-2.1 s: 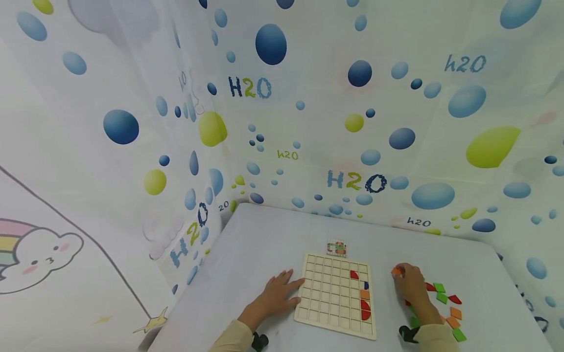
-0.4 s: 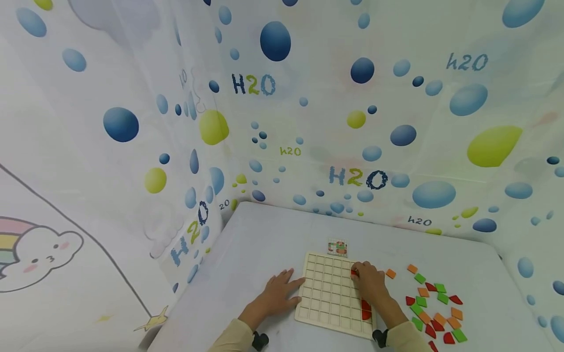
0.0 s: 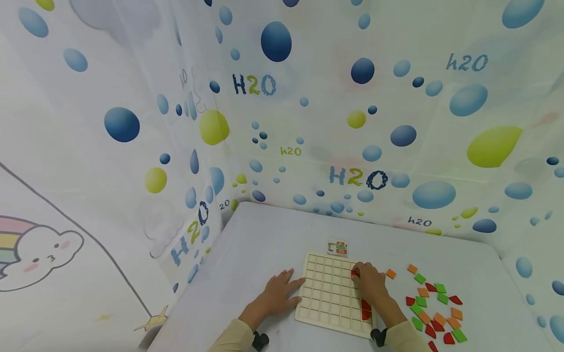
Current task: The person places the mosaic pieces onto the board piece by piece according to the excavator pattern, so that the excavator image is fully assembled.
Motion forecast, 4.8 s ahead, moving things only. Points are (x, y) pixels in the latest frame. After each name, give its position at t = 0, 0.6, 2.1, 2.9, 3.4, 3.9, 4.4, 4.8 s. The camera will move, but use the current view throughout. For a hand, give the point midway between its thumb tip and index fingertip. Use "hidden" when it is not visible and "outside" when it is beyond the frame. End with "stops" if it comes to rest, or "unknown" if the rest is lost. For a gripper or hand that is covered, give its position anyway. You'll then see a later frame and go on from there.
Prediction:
orange square tile: (390, 274) (390, 274) (387, 274) (377, 279) (356, 282) stops
right hand: (346, 273) (352, 270) (380, 273) (370, 278) (349, 281) (347, 285) (348, 284) (374, 269)

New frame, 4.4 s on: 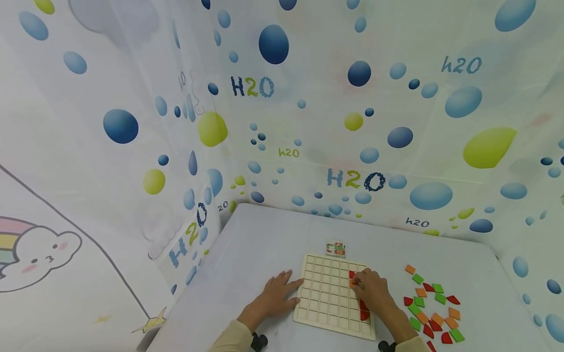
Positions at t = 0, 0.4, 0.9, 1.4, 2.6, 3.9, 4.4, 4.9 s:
orange square tile: (410, 269) (410, 269) (408, 269) (409, 270) (385, 277) (354, 289) stops
right hand: (346, 285) (372, 269) (400, 269) (402, 270) (377, 276) (344, 294) stops

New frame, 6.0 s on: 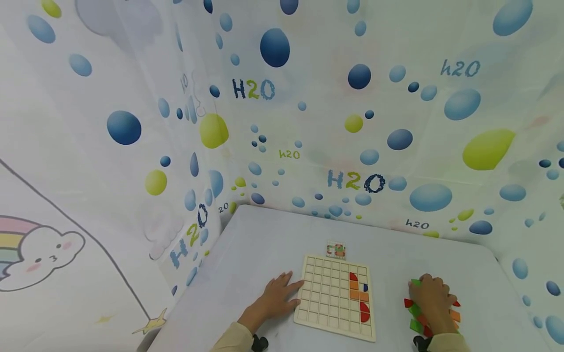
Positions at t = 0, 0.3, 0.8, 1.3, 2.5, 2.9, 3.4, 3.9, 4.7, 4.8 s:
green square tile: (416, 283) (412, 280) (406, 279) (383, 285) (354, 303) stops
right hand: (410, 283) (406, 281) (399, 279) (376, 285) (347, 308) (346, 309) (348, 309) (389, 296) (396, 299) (400, 296)

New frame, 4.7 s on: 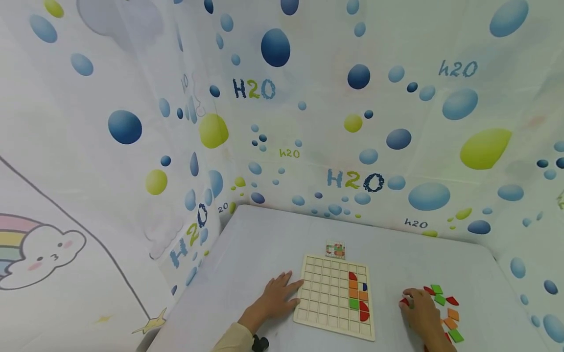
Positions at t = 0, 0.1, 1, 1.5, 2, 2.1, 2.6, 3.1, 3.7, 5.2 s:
green square tile: hidden hidden (413, 298) (406, 291) (380, 292) (372, 296) (355, 311) stops
right hand: (396, 298) (399, 296) (405, 298) (400, 292) (373, 293) (364, 296) (346, 313) (346, 317) (347, 318) (386, 301)

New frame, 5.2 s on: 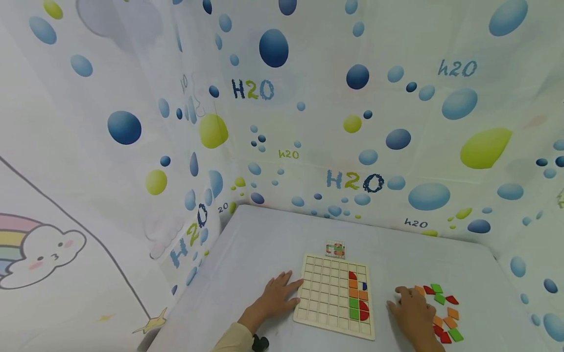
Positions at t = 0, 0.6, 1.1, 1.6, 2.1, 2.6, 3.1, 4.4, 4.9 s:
orange square tile: (420, 289) (420, 289) (420, 289) (419, 290) (409, 282) (372, 268) (345, 271) stops
right hand: (385, 301) (397, 302) (415, 297) (411, 289) (402, 281) (366, 268) (336, 269) (352, 274) (393, 296)

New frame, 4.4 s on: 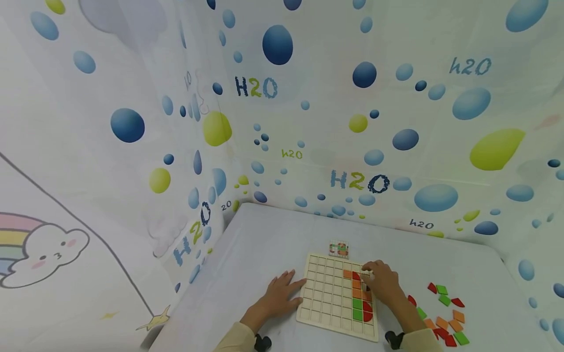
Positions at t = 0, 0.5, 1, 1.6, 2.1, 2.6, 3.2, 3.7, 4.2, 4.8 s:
red quarter-circle tile: (412, 300) (411, 300) (411, 300) (406, 296) (405, 293) (387, 280) (355, 280) (349, 282) stops
right hand: (355, 274) (397, 297) (401, 303) (398, 298) (398, 297) (379, 281) (347, 279) (340, 285) stops

